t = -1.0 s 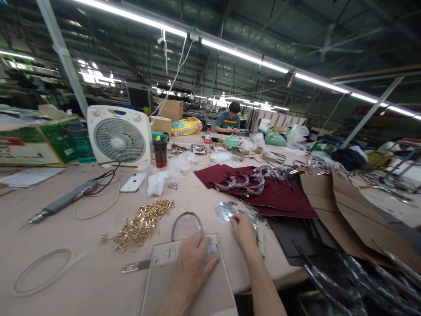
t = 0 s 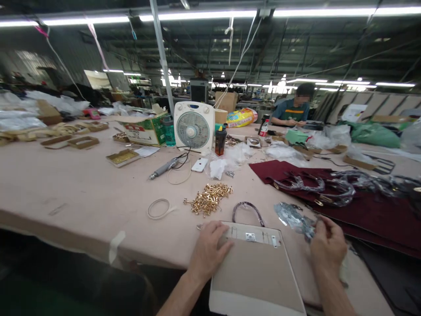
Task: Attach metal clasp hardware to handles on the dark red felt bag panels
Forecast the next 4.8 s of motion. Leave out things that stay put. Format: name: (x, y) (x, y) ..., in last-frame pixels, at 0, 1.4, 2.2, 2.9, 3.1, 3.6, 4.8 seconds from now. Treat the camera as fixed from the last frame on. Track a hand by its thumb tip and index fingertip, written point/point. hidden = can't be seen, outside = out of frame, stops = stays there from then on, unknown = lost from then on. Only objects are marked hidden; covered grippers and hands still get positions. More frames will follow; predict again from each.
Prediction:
tape-wrapped cylindrical pressing tool: (343, 269) (343, 269) (343, 269) (341, 265) (340, 264) (324, 242) (284, 229)
small silver backing plate: (318, 219) (233, 230) (227, 228) (237, 229) stops
left hand: (228, 243)/(229, 229) (234, 242)/(231, 228) (232, 240)/(231, 227) (228, 230)/(225, 219) (247, 244)/(252, 237) (279, 263)/(282, 244) (279, 259)/(282, 247)
right hand: (319, 222)/(319, 216) (235, 227)/(234, 230) (230, 228)/(228, 229) (330, 228)/(330, 224) (331, 239)/(348, 237) (338, 231)/(329, 223) (293, 212)/(287, 221)

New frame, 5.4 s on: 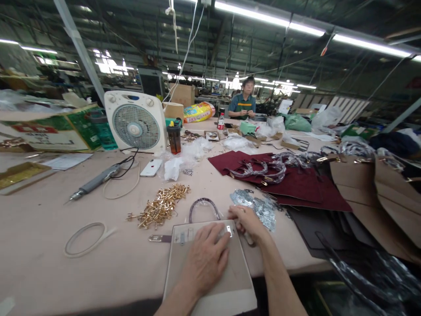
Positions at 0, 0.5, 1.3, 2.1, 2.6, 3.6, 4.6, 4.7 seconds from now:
tape-wrapped cylindrical pressing tool: (246, 233) (251, 240) (254, 243) (250, 249) (250, 250) (248, 246) (248, 214) (241, 213)
right hand: (231, 207)/(231, 213) (231, 221)/(235, 227) (235, 228)/(235, 227) (229, 231)/(230, 229) (229, 232)/(229, 231) (227, 232)/(232, 230) (239, 196)/(242, 206) (241, 188)/(241, 200)

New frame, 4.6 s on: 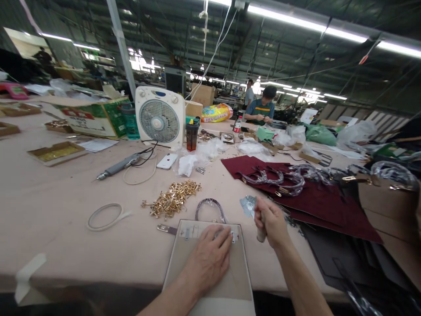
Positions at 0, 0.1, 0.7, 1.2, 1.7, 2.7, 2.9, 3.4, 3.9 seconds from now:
tape-wrapped cylindrical pressing tool: (261, 222) (253, 220) (237, 222) (235, 246) (247, 239) (245, 228) (245, 226) (247, 229) (242, 237)
left hand: (229, 252)/(236, 238) (228, 252)/(236, 238) (229, 251)/(234, 237) (231, 255)/(238, 234) (239, 253)/(232, 225) (237, 256)/(232, 226) (237, 257)/(232, 226) (237, 258)/(232, 227) (213, 247)/(210, 223)
right hand: (252, 202)/(255, 212) (256, 194)/(253, 207) (237, 201)/(235, 214) (232, 237)/(230, 249) (264, 225)/(253, 240) unknown

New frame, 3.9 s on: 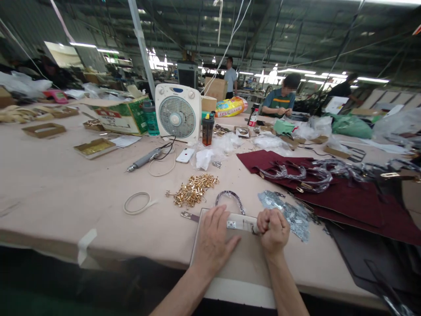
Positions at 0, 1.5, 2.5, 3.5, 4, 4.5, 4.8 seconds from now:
beige bag panel with dark red handle: (232, 256) (228, 250) (232, 257) (230, 254) (228, 252) stops
tape-wrapped cylindrical pressing tool: (264, 228) (241, 213) (256, 215) (248, 213) (243, 212) (238, 213) (239, 222)
left hand: (234, 236)/(231, 214) (230, 230)/(230, 230) (235, 233)/(236, 221) (234, 229)/(236, 219) stops
right hand: (271, 209)/(267, 222) (246, 193)/(242, 204) (262, 193)/(258, 204) (255, 193)/(252, 204) (250, 192)/(247, 204) (243, 198)/(241, 211) (238, 215)/(237, 227)

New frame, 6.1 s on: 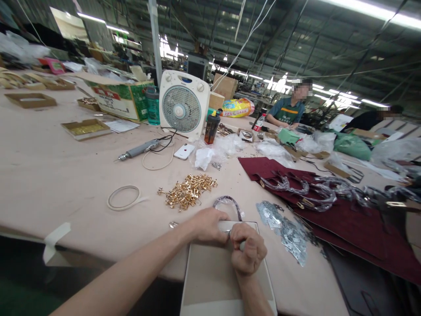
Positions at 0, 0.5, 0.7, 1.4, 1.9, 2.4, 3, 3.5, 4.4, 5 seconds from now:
tape-wrapped cylindrical pressing tool: (239, 242) (239, 234) (249, 234) (244, 234) (238, 235) (237, 237) (241, 235) (233, 224) (233, 227) (237, 250)
left hand: (226, 241)/(230, 230) (227, 244)/(229, 230) (230, 247)/(234, 224) (233, 252)/(237, 227) (233, 250)/(236, 230) (231, 249)/(236, 226) (231, 248)/(236, 229) (231, 250)/(230, 233) (227, 248)/(232, 234) (223, 241)/(236, 227)
right hand: (252, 238)/(237, 246) (252, 222)/(239, 233) (271, 223)/(258, 234) (253, 217)/(245, 233) (249, 217)/(242, 234) (251, 223)/(243, 241) (244, 216)/(239, 235) (237, 199)/(232, 214) (241, 207)/(237, 224) (253, 243)/(240, 256)

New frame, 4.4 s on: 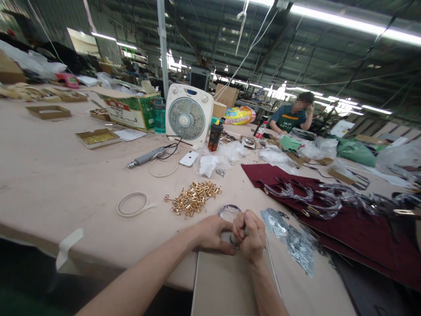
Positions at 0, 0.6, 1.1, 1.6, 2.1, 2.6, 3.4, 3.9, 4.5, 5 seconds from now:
beige bag panel with dark red handle: (234, 274) (236, 274) (236, 274) (243, 270) (242, 273) (241, 274) (241, 273) (242, 274) (246, 271) (246, 271)
tape-wrapped cylindrical pressing tool: (241, 233) (246, 257) (240, 263) (232, 239) (247, 234) (237, 233) (240, 241) (263, 256) (250, 244) (247, 245)
left hand: (235, 256)/(239, 242) (230, 248)/(242, 234) (232, 245)/(239, 241) (229, 250)/(231, 244) (241, 258)/(239, 239) (236, 252)/(234, 241) (235, 251)/(232, 244) (234, 247)/(236, 240) (239, 239)/(229, 241) (237, 238)/(229, 240)
right hand: (248, 214)/(244, 231) (261, 250)/(249, 263) (242, 257)/(235, 268) (232, 228)/(228, 241) (257, 213)/(250, 226) (237, 214)/(235, 231) (236, 229)/(234, 245) (279, 241)/(269, 254) (262, 231)/(253, 245) (257, 230)/(250, 245)

